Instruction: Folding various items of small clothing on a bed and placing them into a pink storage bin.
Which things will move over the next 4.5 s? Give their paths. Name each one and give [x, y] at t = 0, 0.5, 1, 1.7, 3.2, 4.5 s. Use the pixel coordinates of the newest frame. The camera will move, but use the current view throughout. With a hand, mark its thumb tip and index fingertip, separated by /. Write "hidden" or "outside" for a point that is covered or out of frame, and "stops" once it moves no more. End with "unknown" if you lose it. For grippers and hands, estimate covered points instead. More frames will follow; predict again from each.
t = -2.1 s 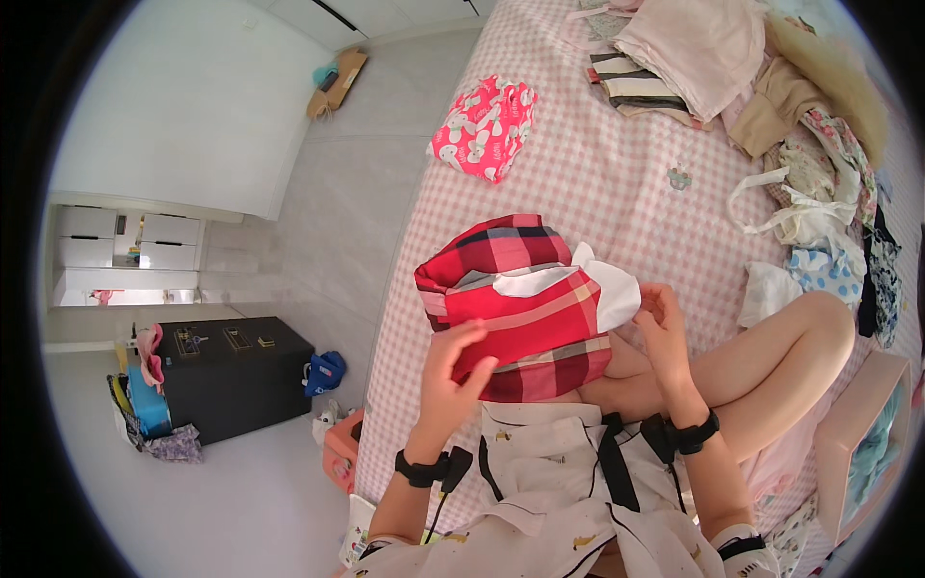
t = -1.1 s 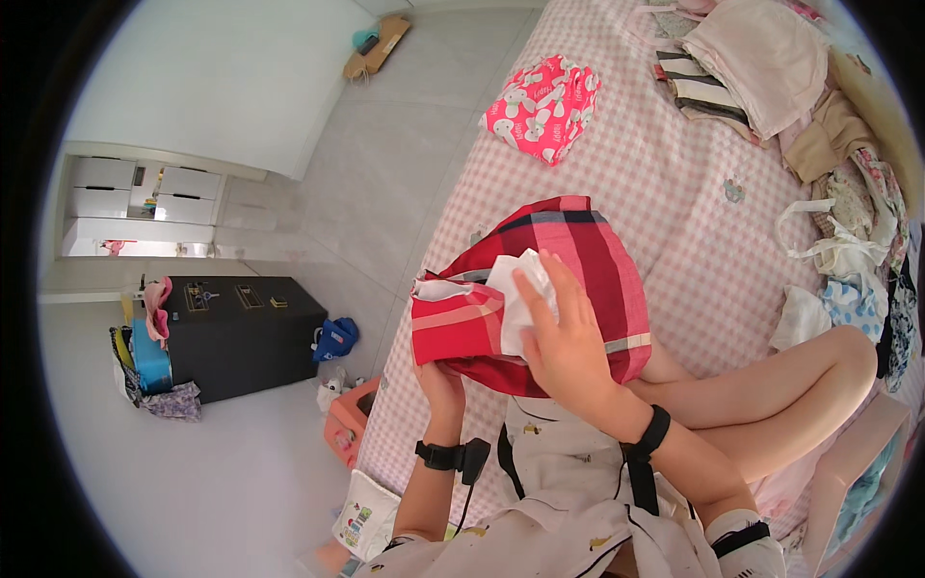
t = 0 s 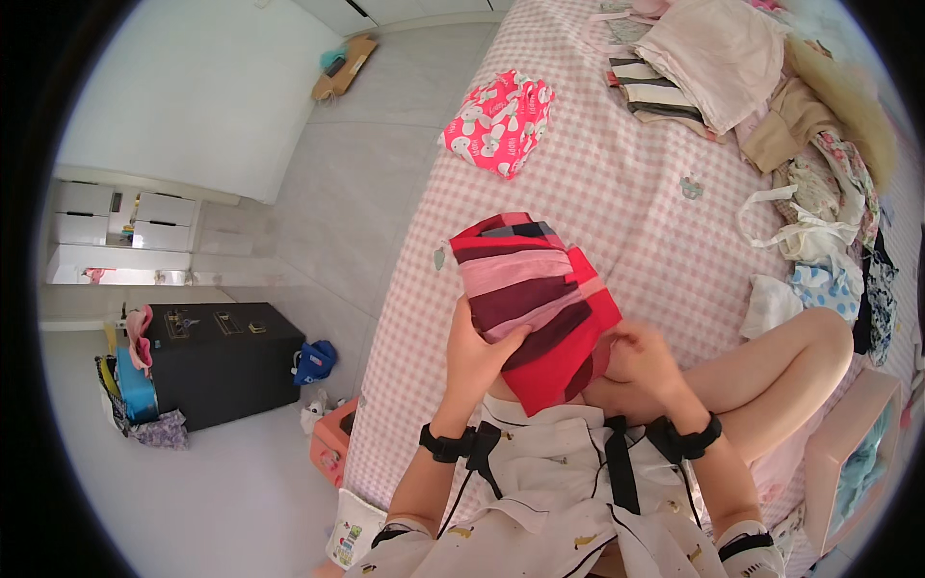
red plaid garment with white collar: [535, 311] [545, 324] [910, 397] [856, 441] stops
navy garment with white buttons: [863, 311] [863, 311] [863, 311] [863, 311] [884, 274] [545, 288]
left hand: [526, 326]/[492, 290] [526, 357]/[519, 302] [563, 236]/[567, 210] [487, 250]/[489, 243] [501, 250]/[505, 245] [568, 301]/[572, 290]
right hand: [607, 347]/[603, 334] [578, 328]/[581, 280] [878, 435]/[894, 422] [849, 454]/[870, 450] [898, 300]/[901, 282] [576, 280]/[576, 273]

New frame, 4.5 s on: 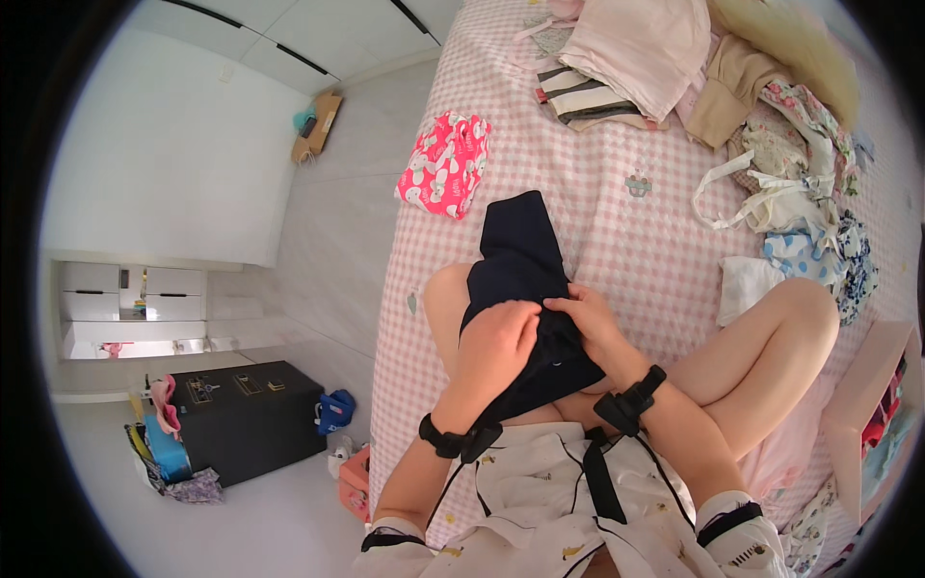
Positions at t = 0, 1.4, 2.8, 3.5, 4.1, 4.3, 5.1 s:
navy garment with white buttons: [523, 311] [490, 318] [495, 345] [485, 343] [490, 338] [441, 290] [509, 358]
left hand: [534, 323]/[536, 312] [391, 331]/[404, 323] [417, 398]/[428, 381] [399, 380]/[415, 364] [418, 370]/[428, 355] [346, 319]/[353, 291] [432, 385]/[443, 377]
right hand: [548, 299]/[549, 291] [561, 303]/[563, 276] [589, 333]/[578, 314] [584, 310]/[561, 307] [534, 290]/[538, 290] [497, 209]/[489, 203] [554, 340]/[574, 308]

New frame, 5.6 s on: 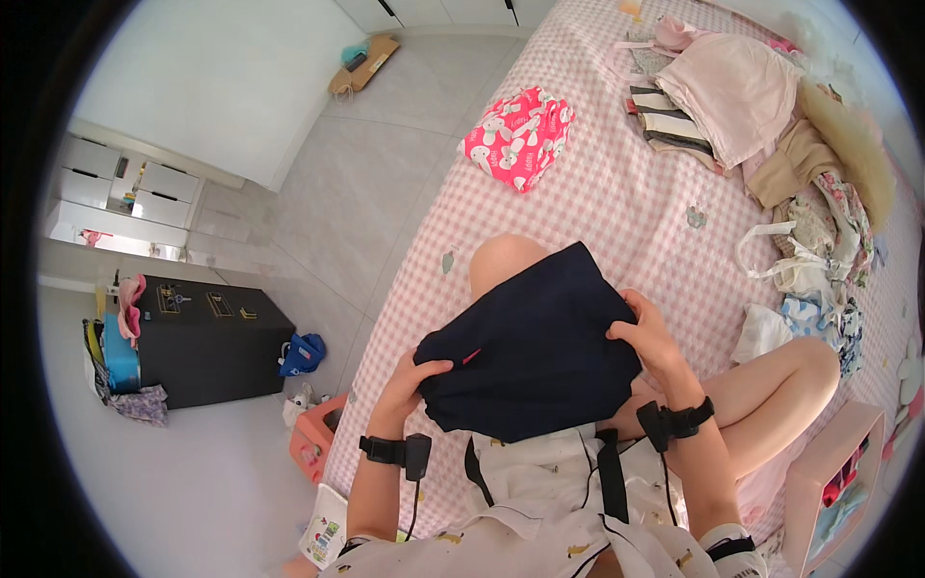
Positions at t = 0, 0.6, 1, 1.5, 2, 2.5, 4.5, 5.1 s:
navy garment with white buttons: [528, 351] [548, 351] [534, 350] [540, 351] [512, 325] [522, 348] [563, 332] [568, 349]
left hand: [446, 357]/[448, 337] [524, 259]/[523, 251] [465, 311]/[454, 296] [490, 340]/[474, 318] [438, 295]/[448, 298] [471, 316]/[483, 321] [477, 401]/[480, 359] [542, 392]/[547, 363]
right hand: [605, 325]/[606, 300] [595, 339]/[596, 312] [587, 350]/[596, 323] [602, 377]/[589, 342] [622, 320]/[637, 302] [590, 356]/[591, 324] [558, 417]/[559, 396] [535, 392]/[576, 302]

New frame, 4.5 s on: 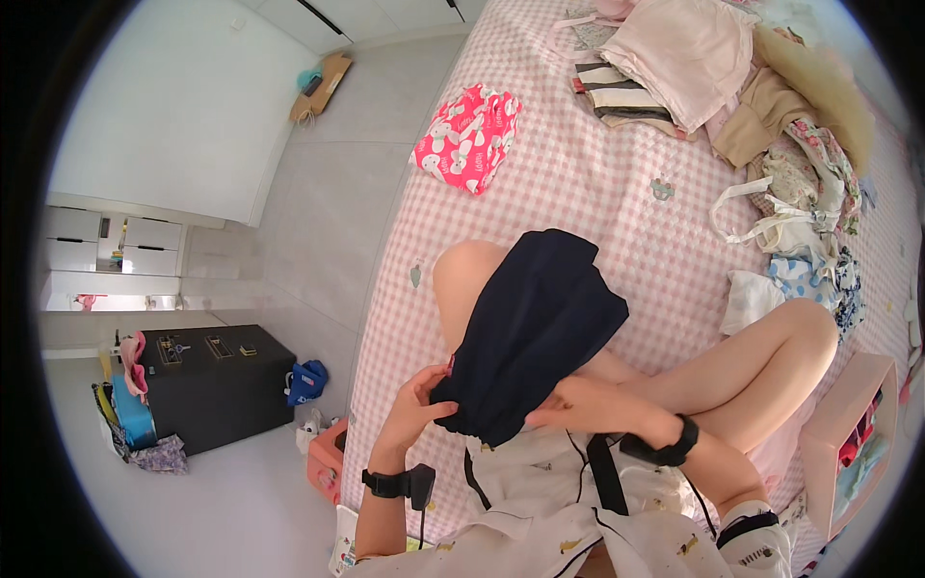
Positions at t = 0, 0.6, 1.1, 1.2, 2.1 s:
navy garment with white buttons: [532, 332] [537, 350] [752, 326] [868, 355] [867, 406]
left hand: [458, 412]/[456, 370] [516, 396]/[519, 366] [628, 276]/[639, 220] [606, 238]/[614, 189] [436, 256]/[441, 245]
right hand: [537, 418]/[538, 396] [508, 398]/[537, 301] [764, 355]/[762, 322] [871, 379]/[871, 361] [868, 398]/[875, 385]

